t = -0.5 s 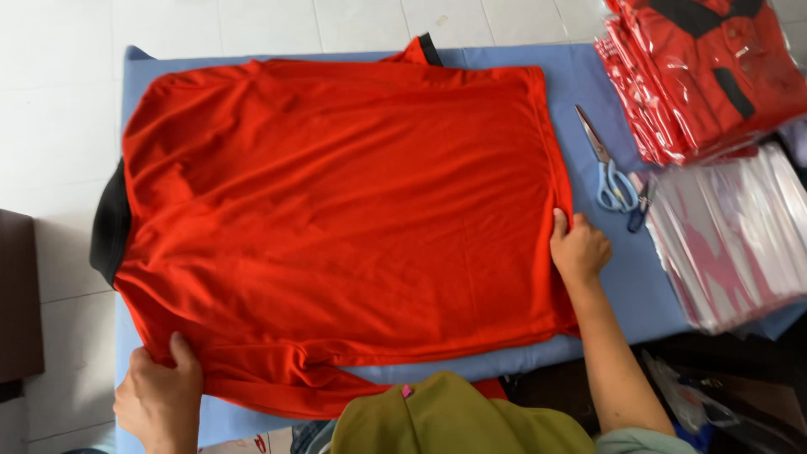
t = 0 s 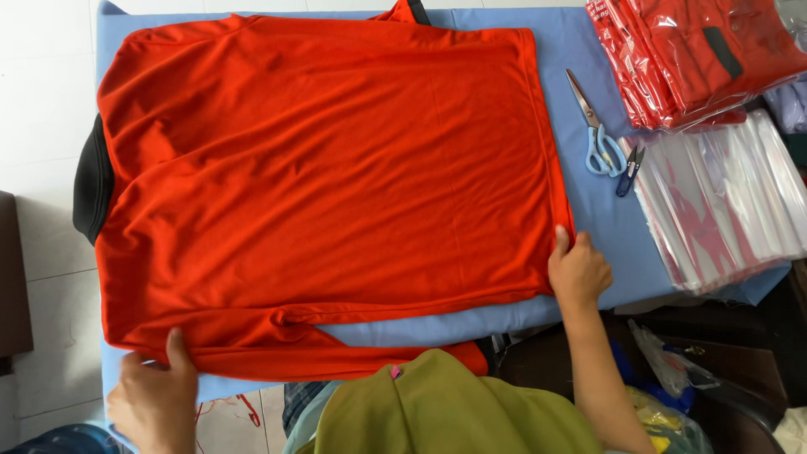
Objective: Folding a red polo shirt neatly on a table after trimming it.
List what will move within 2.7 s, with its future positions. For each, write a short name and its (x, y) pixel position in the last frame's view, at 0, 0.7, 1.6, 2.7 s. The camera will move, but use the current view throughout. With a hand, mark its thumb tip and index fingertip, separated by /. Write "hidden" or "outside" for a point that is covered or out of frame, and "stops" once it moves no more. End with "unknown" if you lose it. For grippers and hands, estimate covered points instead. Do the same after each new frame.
red polo shirt with black collar: (322, 183) (330, 185) (345, 196) (360, 194)
left hand: (165, 340)/(141, 373) (275, 367)/(280, 352) (300, 408)/(292, 404) outside
right hand: (564, 234)/(577, 255) (571, 280)/(585, 285) (569, 321)/(569, 293) (591, 302)/(585, 295)

